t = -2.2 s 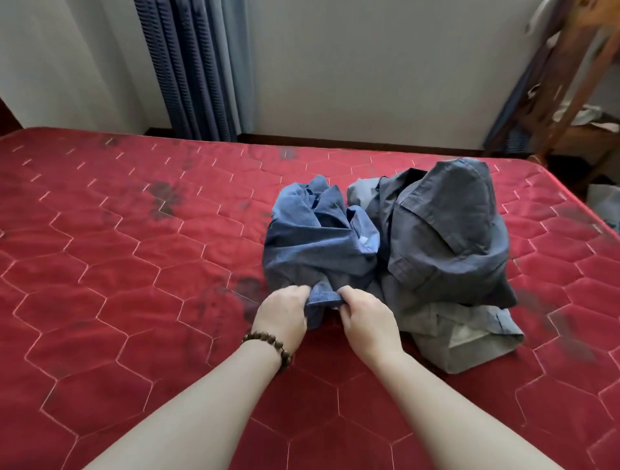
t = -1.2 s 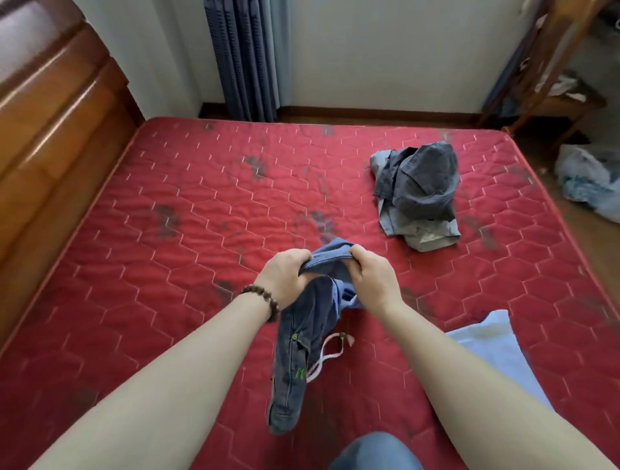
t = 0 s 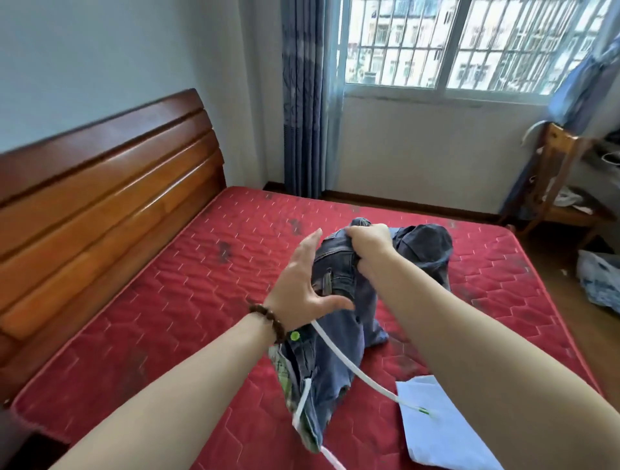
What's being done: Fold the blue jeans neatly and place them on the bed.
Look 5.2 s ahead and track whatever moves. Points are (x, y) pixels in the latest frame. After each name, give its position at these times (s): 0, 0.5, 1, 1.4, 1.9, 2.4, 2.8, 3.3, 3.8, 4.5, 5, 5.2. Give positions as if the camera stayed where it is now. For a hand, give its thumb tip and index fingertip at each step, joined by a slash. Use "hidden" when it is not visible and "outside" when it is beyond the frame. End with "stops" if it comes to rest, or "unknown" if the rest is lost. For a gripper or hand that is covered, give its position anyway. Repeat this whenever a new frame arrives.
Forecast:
blue jeans: (334, 334) (322, 290) (301, 293) (285, 282) (298, 260) (289, 268) (279, 271) (256, 260) (249, 226) (232, 234) (204, 275) (158, 285)
left hand: (357, 304)/(320, 232) (317, 191)/(326, 191) (307, 213)/(302, 196) (293, 190)/(288, 187) (236, 263)/(229, 257) (188, 205)/(196, 193) (181, 135)/(189, 134) (291, 105)/(306, 119) (278, 111)/(285, 86) (239, 167)/(242, 165) (203, 244)/(204, 236) (156, 232)/(163, 230)
right hand: (343, 234)/(346, 232) (351, 184)/(358, 195) (299, 157)/(320, 159) (298, 131)/(311, 121) (315, 77)/(327, 68) (430, 106)/(433, 103) (450, 128)/(446, 133) (327, 109)/(290, 115) (290, 120)/(306, 40) (297, 141)/(319, 116) (235, 124)/(272, 130) (205, 92)/(246, 100)

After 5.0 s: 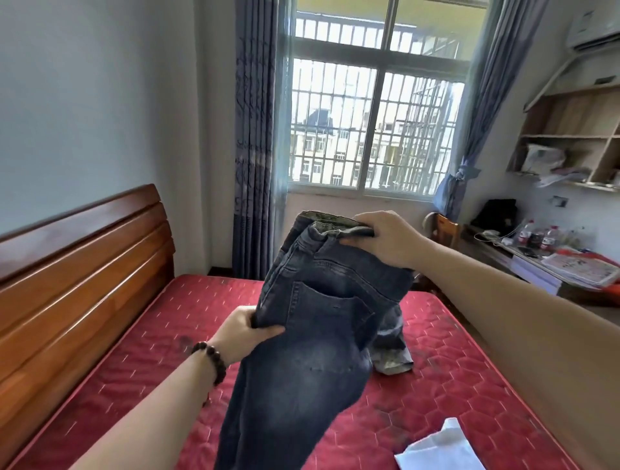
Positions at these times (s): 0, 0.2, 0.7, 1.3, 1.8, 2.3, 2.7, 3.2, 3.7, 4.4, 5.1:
blue jeans: (305, 354) (318, 339) (369, 462) outside outside (292, 460) (293, 462) outside stops
left hand: (285, 329)/(284, 322) (275, 321)/(277, 319) outside/(342, 468) outside (276, 376)/(278, 358) (284, 350)/(284, 339) (277, 351)/(277, 348) (268, 369)/(263, 361) (280, 390)/(280, 380) (268, 438)/(262, 423) (267, 389)/(266, 381)
right hand: (338, 239)/(355, 241) (374, 232)/(398, 236) (500, 309)/(517, 270) (327, 418)/(345, 384) (296, 366)/(309, 343) (313, 349)/(313, 342) (306, 352)/(309, 349) (299, 366)/(308, 355) (289, 392)/(289, 381) (301, 431)/(304, 418) (302, 387)/(301, 373)

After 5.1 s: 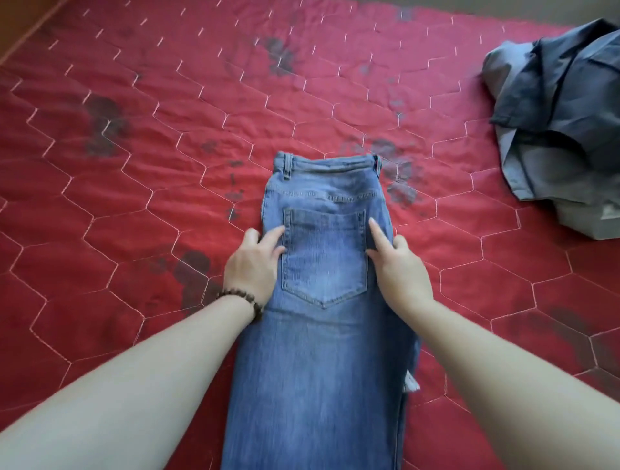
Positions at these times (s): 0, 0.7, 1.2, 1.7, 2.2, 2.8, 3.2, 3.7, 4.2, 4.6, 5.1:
blue jeans: (325, 339) (325, 339) (325, 339) (325, 339) (323, 335) (320, 337) (320, 345) (317, 349) (320, 349) (327, 361) (330, 367)
left hand: (280, 245)/(280, 223) (308, 419)/(303, 368) outside outside outside outside outside outside outside (247, 461)/(247, 459) (253, 466)/(252, 468)
right hand: (369, 249)/(371, 216) (321, 401)/(333, 360) outside outside outside outside outside outside outside (379, 447)/(382, 451) (396, 453)/(396, 461)

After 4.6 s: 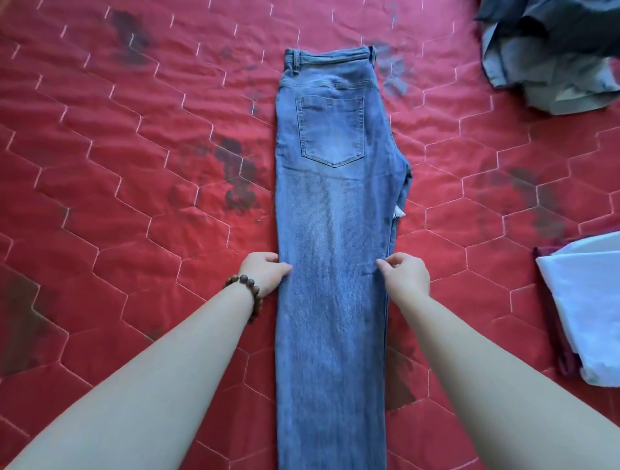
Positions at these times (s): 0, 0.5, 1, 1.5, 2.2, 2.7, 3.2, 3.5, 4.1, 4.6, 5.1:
blue jeans: (334, 257) (337, 260) (333, 260) (331, 248) (331, 269) (330, 287) (332, 291) (334, 295) (340, 215) (335, 221) (336, 226)
left hand: (288, 269)/(286, 271) (292, 271)/(291, 274) (294, 301)/(279, 317) (297, 415)/(282, 430) outside outside outside outside (300, 276)/(304, 290) (296, 294)/(299, 294) (302, 291)/(304, 293)
right hand: (377, 258)/(380, 264) (389, 261)/(389, 269) (378, 299)/(385, 318) (372, 418)/(384, 439) outside outside outside outside (394, 286)/(382, 294) (358, 293)/(373, 309) (361, 296)/(362, 295)

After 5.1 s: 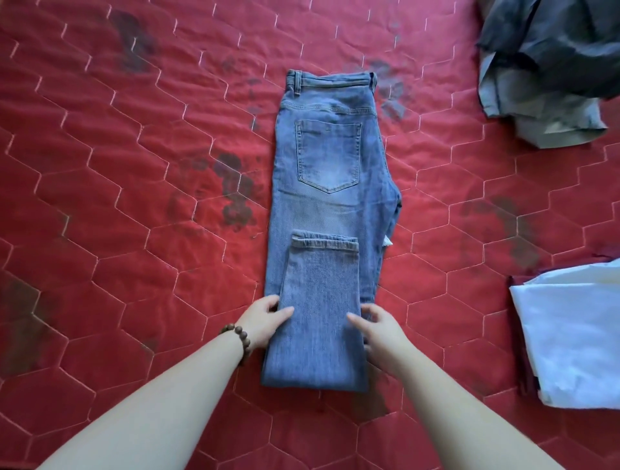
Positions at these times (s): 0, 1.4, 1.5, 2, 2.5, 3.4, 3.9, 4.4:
blue jeans: (327, 242) (327, 199) (327, 201) (331, 194) (330, 229) (326, 258) (326, 248) (326, 248)
left hand: (292, 309)/(294, 310) (301, 135)/(293, 129) (297, 154)/(293, 149) (266, 209)/(287, 234) (277, 299)/(283, 303) (296, 186)/(294, 180) (297, 153)/(295, 130) (314, 166)/(313, 137)
right hand: (346, 316)/(347, 314) (355, 138)/(362, 137) (352, 159)/(357, 164) (352, 222)/(359, 242) (357, 310)/(359, 319) (349, 193)/(349, 190) (343, 157)/(350, 141) (321, 165)/(327, 140)

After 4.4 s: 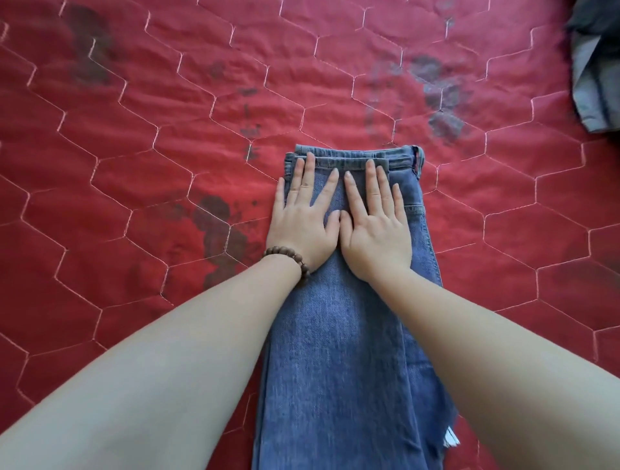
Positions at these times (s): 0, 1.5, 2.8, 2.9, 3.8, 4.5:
blue jeans: (349, 320) (349, 320) (353, 278) (351, 289) (355, 284) (355, 284)
left hand: (333, 212)/(333, 171) (253, 364)/(309, 348) (286, 286)/(297, 285) (282, 296)/(292, 295) (339, 269)/(335, 226) (326, 323)/(325, 290)
right hand: (344, 210)/(352, 173) (479, 389)/(418, 351) (416, 307)/(409, 303) (410, 314)/(407, 313) (349, 255)/(352, 217) (338, 325)/(333, 282)

